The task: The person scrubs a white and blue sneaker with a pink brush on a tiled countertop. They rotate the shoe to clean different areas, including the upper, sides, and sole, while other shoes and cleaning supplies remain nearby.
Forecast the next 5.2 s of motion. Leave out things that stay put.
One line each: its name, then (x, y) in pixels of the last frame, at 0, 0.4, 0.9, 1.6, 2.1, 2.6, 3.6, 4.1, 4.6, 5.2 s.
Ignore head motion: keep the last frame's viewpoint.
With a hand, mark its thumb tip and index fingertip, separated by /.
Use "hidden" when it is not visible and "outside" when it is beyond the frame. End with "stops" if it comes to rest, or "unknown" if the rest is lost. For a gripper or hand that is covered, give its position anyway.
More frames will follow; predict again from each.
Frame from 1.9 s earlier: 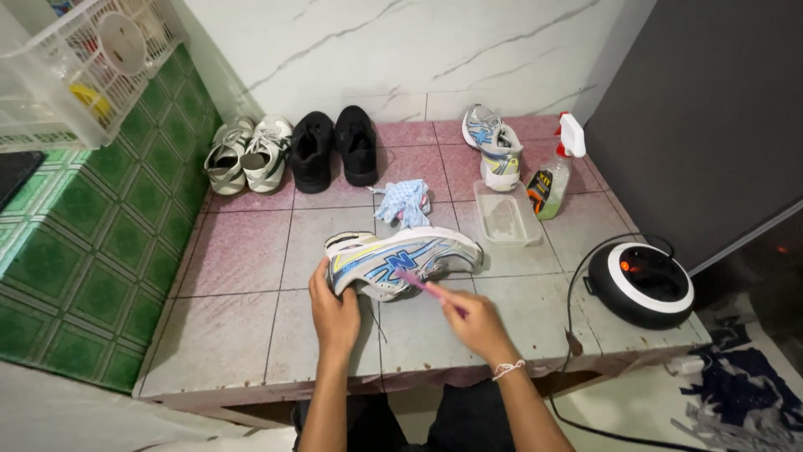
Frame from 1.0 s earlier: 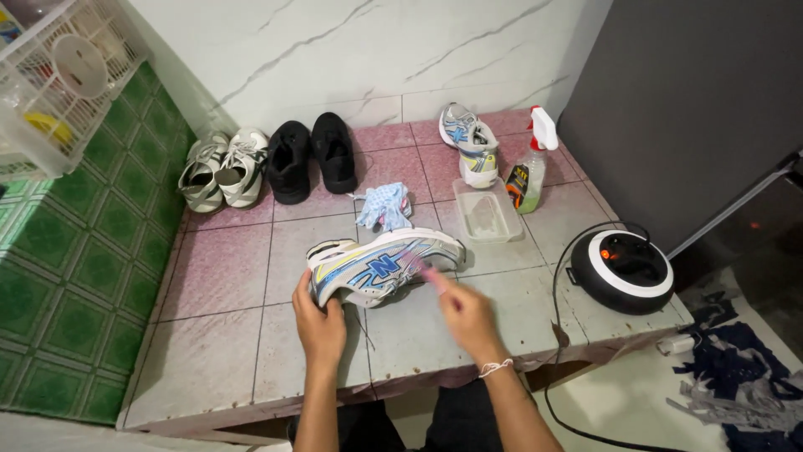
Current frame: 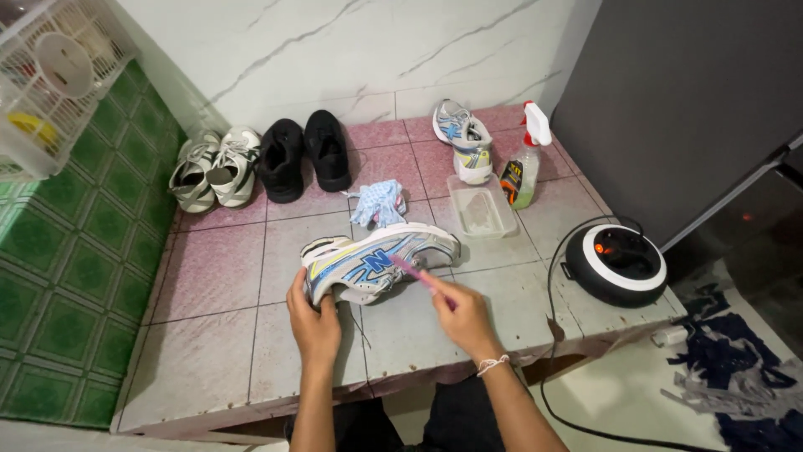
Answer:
pink toothbrush: (422, 279) (419, 283) (495, 221) (436, 261) (449, 251) (503, 226) (439, 269) (433, 266) (437, 270) (454, 279)
left hand: (326, 297)/(303, 270) (326, 297)/(304, 270) (322, 292)/(301, 268) (317, 292)/(299, 277) (318, 290)/(299, 275) (320, 306)/(313, 266) (312, 247)/(300, 226) (308, 242)/(301, 237) (317, 254)/(297, 239) (310, 257)/(293, 240)
right hand: (435, 297)/(424, 277) (434, 298)/(421, 281) (506, 249)/(496, 217) (456, 288)/(438, 256) (461, 278)/(451, 248) (511, 250)/(505, 225) (466, 285)/(440, 272) (456, 286)/(431, 268) (455, 289)/(434, 272) (476, 295)/(453, 281)

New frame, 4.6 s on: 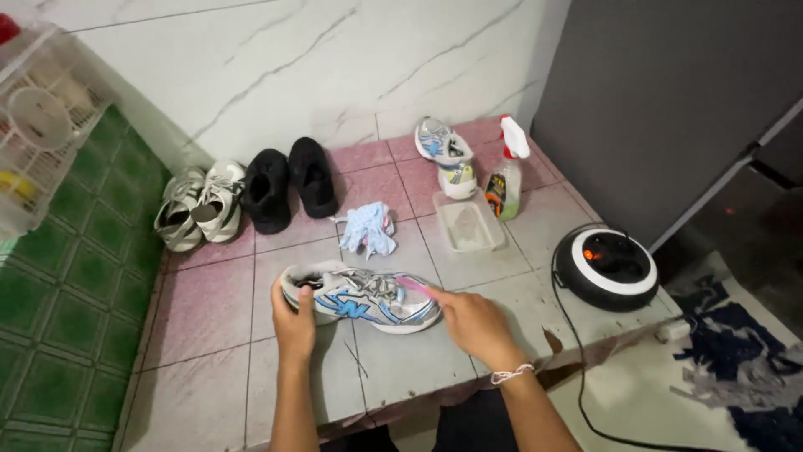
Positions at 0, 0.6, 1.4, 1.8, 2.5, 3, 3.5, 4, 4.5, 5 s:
pink toothbrush: (428, 291) (445, 300) (434, 293) (434, 300) (433, 305) (436, 312) (419, 326) (428, 334) (429, 307) (419, 304)
right hand: (447, 309)/(425, 294) (468, 315)/(444, 302) (456, 315)/(432, 292) (458, 310)/(428, 296) (456, 325)/(431, 301) (450, 332)/(433, 303) (440, 343)/(419, 321) (447, 355)/(433, 329) (445, 322)/(423, 306) (435, 324)/(418, 299)

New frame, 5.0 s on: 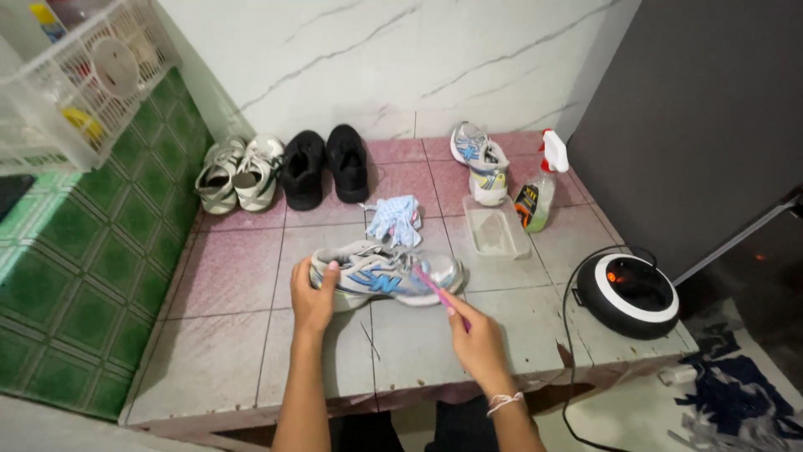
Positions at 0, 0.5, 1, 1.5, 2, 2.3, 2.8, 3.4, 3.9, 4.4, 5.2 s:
white and blue sneaker: (385, 274) (390, 258) (393, 273) (386, 269) (387, 270) (388, 267) (391, 271) (393, 275) stops
pink toothbrush: (442, 296) (432, 279) (402, 309) (408, 304) (420, 292) (448, 285) (463, 281) (445, 296) stops
left hand: (334, 265)/(323, 258) (344, 267)/(335, 274) (339, 284)/(325, 276) (326, 288)/(309, 262) (341, 282)/(316, 259) (339, 286)/(315, 262) (344, 286)/(325, 263) (344, 291)/(324, 265) (345, 294)/(323, 261) (344, 289)/(325, 265) (340, 290)/(325, 270)
right hand: (454, 318)/(441, 291) (440, 299)/(430, 275) (415, 322)/(402, 308) (412, 320)/(403, 314) (432, 310)/(422, 290) (456, 307)/(450, 283) (471, 301)/(466, 277) (453, 315)/(444, 294) (446, 318)/(435, 300) stops

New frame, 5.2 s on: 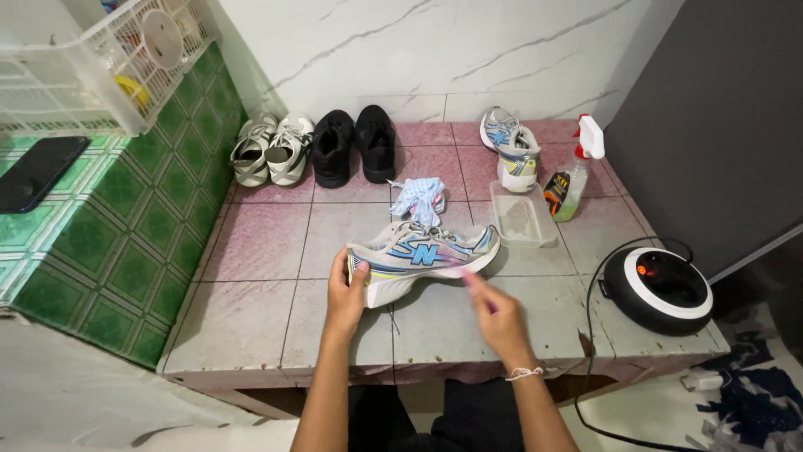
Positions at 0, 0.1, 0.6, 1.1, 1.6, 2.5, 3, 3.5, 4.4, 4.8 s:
white and blue sneaker: (420, 257) (420, 257) (422, 260) (423, 257) (424, 258) (428, 268) (428, 273) (421, 266) (425, 247) (416, 256)
pink toothbrush: (469, 279) (461, 281) (466, 273) (425, 274) (412, 287) (393, 283) (519, 260) (489, 273) (551, 225) (528, 228)
left hand: (366, 262)/(352, 242) (366, 261)/(353, 242) (371, 265)/(359, 247) (370, 261)/(359, 245) (371, 265)/(359, 247) (344, 261)/(364, 249) (340, 276)/(338, 263) (377, 253)/(347, 242) (456, 303)/(414, 269) (381, 301)/(381, 265)
right hand: (472, 295)/(464, 280) (467, 300)/(462, 286) (470, 291)/(461, 274) (434, 292)/(426, 274) (421, 300)/(411, 282) (415, 303)/(400, 286) (521, 288)/(525, 264) (499, 291)/(488, 297) (553, 255)/(558, 222) (533, 255)/(531, 225)

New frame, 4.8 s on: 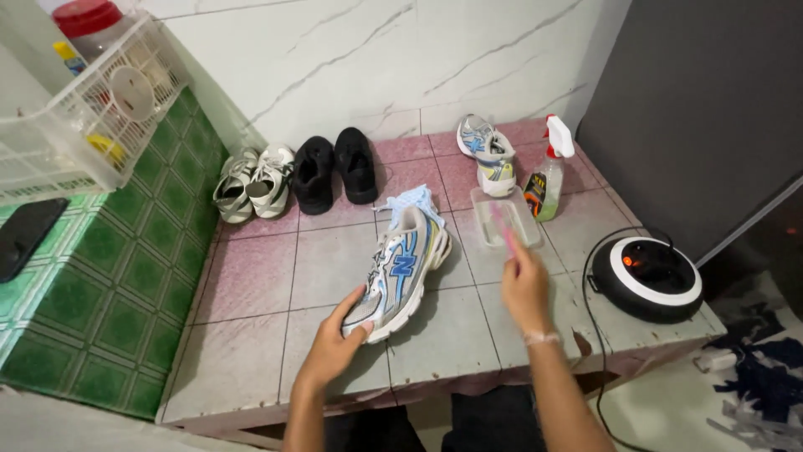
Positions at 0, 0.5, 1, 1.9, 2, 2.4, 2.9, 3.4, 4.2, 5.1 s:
white and blue sneaker: (398, 274) (403, 290) (397, 271) (395, 275) (395, 274) (401, 274) (400, 271) (400, 274) (405, 271) (407, 271)
pink toothbrush: (506, 234) (465, 235) (468, 231) (460, 267) (464, 262) (425, 291) (455, 275) (462, 269) (462, 268) (440, 283)
left hand: (366, 323)/(364, 286) (339, 302)/(350, 299) (356, 290)/(321, 273) (360, 304)/(328, 283) (358, 303)/(324, 282) (358, 304)/(327, 284) (359, 297)/(321, 291) (367, 302)/(327, 292) (369, 301)/(335, 288) (368, 303)/(335, 286)
right hand: (513, 260)/(508, 231) (451, 255)/(468, 232) (456, 248)/(472, 231) (468, 285)/(463, 262) (473, 285)/(470, 263) (447, 313)/(433, 294) (464, 294)/(456, 270) (467, 289)/(463, 268) (468, 286)/(463, 265) (452, 303)/(442, 284)

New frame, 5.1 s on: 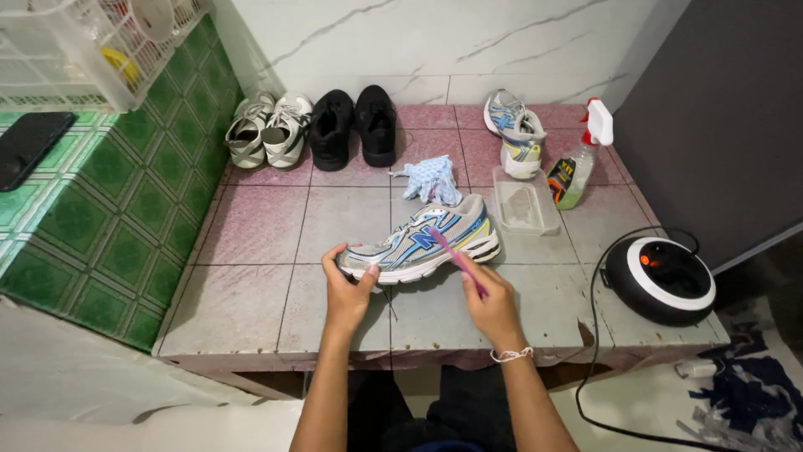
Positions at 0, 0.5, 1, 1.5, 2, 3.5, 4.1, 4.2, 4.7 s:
white and blue sneaker: (423, 241) (423, 243) (423, 243) (423, 244) (425, 247) (427, 222) (419, 197) stops
pink toothbrush: (455, 257) (482, 249) (443, 259) (439, 271) (444, 276) (520, 212) (436, 209) (420, 233) (428, 235)
left hand: (380, 269)/(347, 248) (383, 268)/(341, 253) (382, 268)/(347, 247) (381, 271)/(347, 246) (377, 272)/(350, 246) (397, 263)/(378, 228) (394, 231)/(374, 197) (396, 234)/(377, 197) (392, 240)/(371, 194)
right hand: (464, 279)/(457, 259) (479, 266)/(480, 248) (457, 282)/(450, 265) (452, 288)/(443, 276) (451, 294)/(439, 269) (523, 230)/(523, 207) (454, 228)/(438, 211) (438, 243)/(421, 231) (446, 247)/(431, 233)

